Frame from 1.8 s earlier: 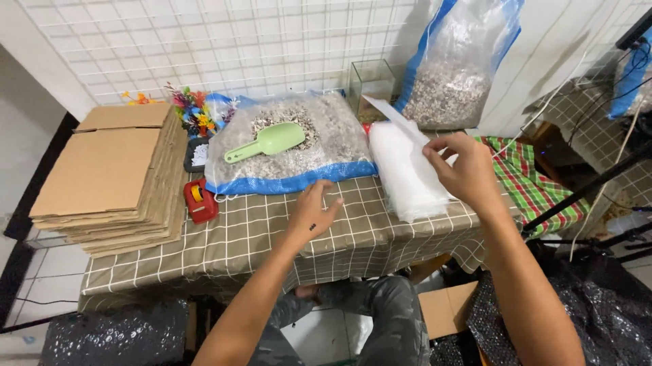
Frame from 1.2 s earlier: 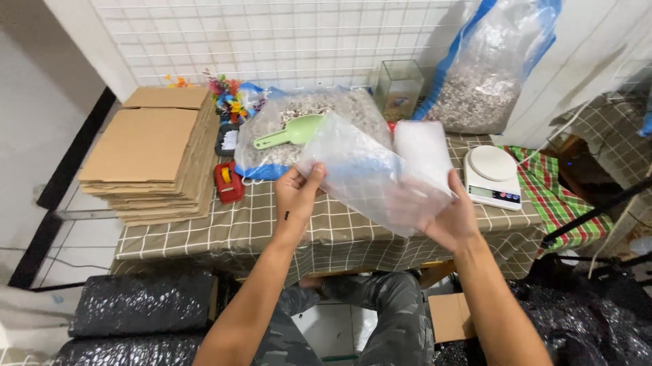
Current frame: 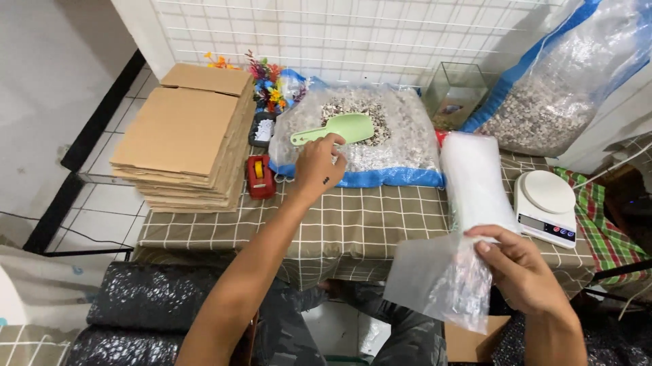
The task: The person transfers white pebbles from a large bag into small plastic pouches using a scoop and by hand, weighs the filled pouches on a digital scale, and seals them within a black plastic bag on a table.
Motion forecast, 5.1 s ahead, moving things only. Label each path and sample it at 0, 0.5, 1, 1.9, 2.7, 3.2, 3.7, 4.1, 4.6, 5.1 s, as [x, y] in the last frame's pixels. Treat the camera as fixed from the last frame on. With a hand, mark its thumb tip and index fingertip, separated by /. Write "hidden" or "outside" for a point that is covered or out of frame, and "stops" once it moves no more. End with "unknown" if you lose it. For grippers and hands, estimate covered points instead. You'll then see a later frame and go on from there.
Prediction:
small clear plastic pouch: [440, 280] [416, 226] [384, 239] [411, 243] [387, 233] [385, 231] [398, 212] [395, 167] [420, 135] [393, 132]
light green plastic scoop: [337, 129] [337, 129] [337, 129] [337, 129] [318, 103] [344, 114] [345, 118] [332, 111] [328, 115] [313, 106]
left hand: [341, 156]/[343, 144] [427, 209]/[406, 199] [384, 200]/[389, 201] [391, 189]/[373, 177] [299, 107]/[303, 95] [333, 123]/[331, 117] [338, 127]/[335, 113] [324, 118]/[319, 102] [319, 124]/[312, 110] [300, 122]/[293, 107]
right hand: [482, 247]/[466, 238] [429, 194]/[425, 167] [404, 210]/[398, 199] [416, 211]/[417, 218] [419, 211]/[417, 228] [414, 210]/[405, 211] [432, 175]/[424, 177] [434, 126]/[426, 121] [449, 87]/[454, 93] [377, 98]/[377, 89]

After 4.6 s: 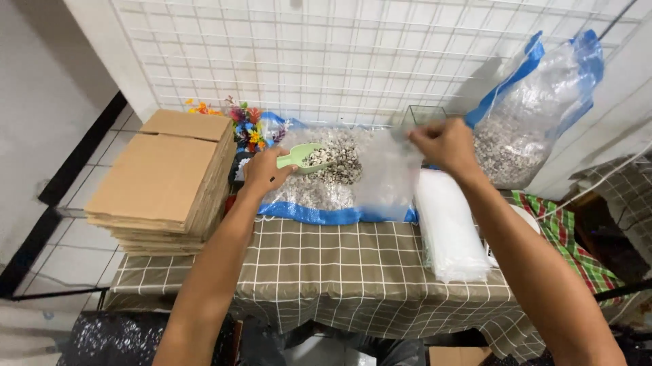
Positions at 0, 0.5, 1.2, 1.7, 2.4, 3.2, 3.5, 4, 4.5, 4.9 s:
small clear plastic pouch: [388, 176] [365, 172] [339, 177] [341, 160] [346, 150] [434, 171] [478, 219] [544, 225] [574, 272] outside
light green plastic scoop: [302, 158] [285, 153] [292, 155] [310, 127] [338, 106] [323, 160] [312, 169] stops
left hand: [294, 166]/[287, 152] [273, 168]/[267, 153] [279, 164]/[271, 147] [306, 128]/[301, 99] [326, 69]/[343, 66] [329, 176]/[312, 159] [433, 193]/[439, 147] [543, 209]/[511, 212] [574, 241]/[563, 249] [553, 268]/[562, 239]
right hand: [411, 133]/[417, 137] [348, 141]/[348, 133] [327, 148]/[325, 145] [333, 120]/[351, 127] [360, 100]/[380, 103] [464, 120]/[448, 129] [504, 154]/[496, 158] [583, 177]/[578, 182] [558, 322]/[526, 248] outside

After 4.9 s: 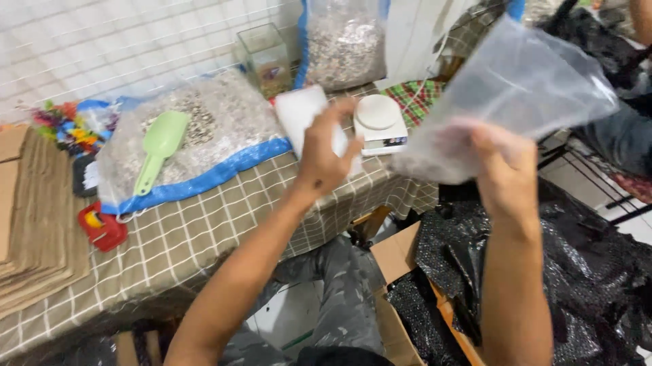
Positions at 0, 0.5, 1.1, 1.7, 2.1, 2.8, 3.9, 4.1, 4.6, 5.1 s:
small clear plastic pouch: [504, 107] [531, 250] [485, 226] [411, 202] [393, 218] [397, 216] [437, 56] [412, 53] [391, 70] [396, 69]
left hand: [361, 137]/[358, 107] [380, 156]/[390, 138] [409, 146]/[405, 119] [439, 220]/[413, 193] [415, 204]/[406, 206] [377, 185]/[379, 187] [259, 183]/[263, 178] [261, 187]/[265, 187] stops
right hand: [475, 136]/[449, 128] [522, 254]/[511, 245] [481, 236]/[471, 232] [396, 219]/[396, 230] [374, 226]/[381, 243] [399, 218]/[388, 209] [462, 28]/[458, 34] [443, 16]/[436, 27] [407, 44]/[404, 50] [402, 55]/[410, 49]

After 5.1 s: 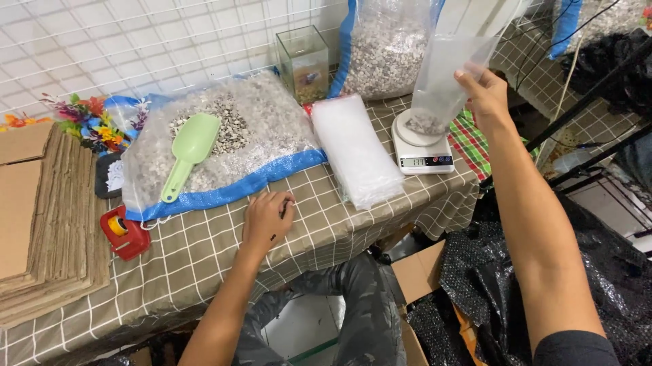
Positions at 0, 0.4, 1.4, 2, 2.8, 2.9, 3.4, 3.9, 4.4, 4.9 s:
small clear plastic pouch: [446, 85] [445, 85] [310, 54] [187, 93] [194, 136] [201, 148] [204, 147] [201, 127] [187, 100] [177, 94]
left hand: [291, 203]/[295, 203] [290, 204]/[293, 203] [187, 181]/[168, 170] [224, 172]/[223, 160] [197, 140]/[202, 161] [201, 137]/[202, 157] [195, 130]/[194, 145] [186, 106]/[187, 120] [142, 70]/[161, 88] [159, 86]/[162, 99]
right hand: [457, 71]/[463, 65] [450, 75]/[465, 68] [310, 42]/[307, 51] [176, 69]/[190, 74] [221, 147]/[224, 146] [220, 144]/[224, 148] [210, 133]/[220, 136] [196, 107]/[207, 112] [192, 62]/[204, 73] [199, 105]/[197, 101]

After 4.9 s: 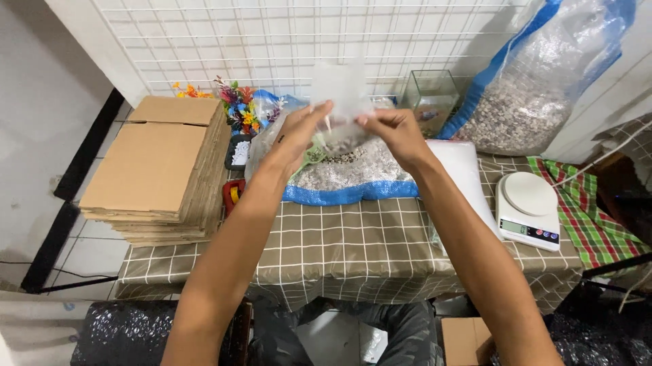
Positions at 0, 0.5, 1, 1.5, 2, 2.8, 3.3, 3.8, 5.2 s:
small clear plastic pouch: [340, 107] [410, 139] [576, 198] [596, 174] [567, 174] [573, 172] [554, 128] [461, 133] [364, 139]
left hand: [336, 99]/[320, 106] [391, 144]/[394, 131] [366, 215]/[371, 217] [370, 227]/[375, 232] [369, 232]/[372, 233] [366, 229]/[371, 230] [295, 169]/[289, 152] [286, 170]/[278, 162] [360, 199]/[368, 184]
right hand: [356, 121]/[355, 117] [428, 114]/[428, 112] [596, 164]/[590, 159] [620, 144]/[613, 146] [576, 158]/[592, 141] [583, 158]/[580, 155] [567, 119]/[561, 120] [467, 126]/[461, 129] [369, 114]/[368, 118]

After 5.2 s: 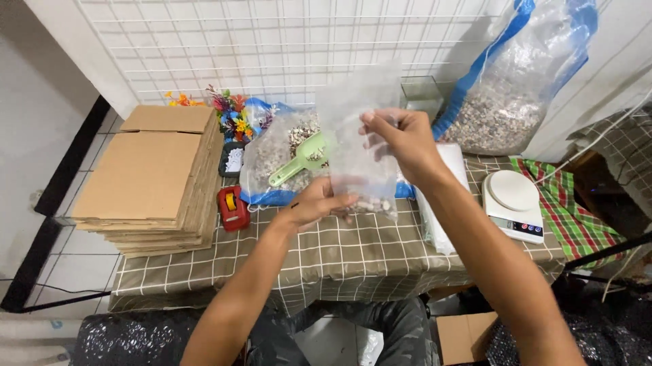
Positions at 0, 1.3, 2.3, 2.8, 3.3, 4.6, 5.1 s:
small clear plastic pouch: [360, 140] [334, 136] [338, 120] [412, 160] [576, 226] [628, 163] [563, 147]
left hand: [359, 199]/[364, 184] [329, 123]/[330, 139] [338, 118]/[333, 147] [405, 205]/[402, 210] [557, 208]/[563, 204] [374, 236]/[374, 228] [373, 236]/[373, 228]
right hand: [364, 116]/[363, 121] [350, 123]/[354, 119] [360, 117]/[361, 113] [443, 143]/[440, 134] [632, 193]/[637, 182] [648, 142]/[647, 140] [575, 144]/[577, 133]

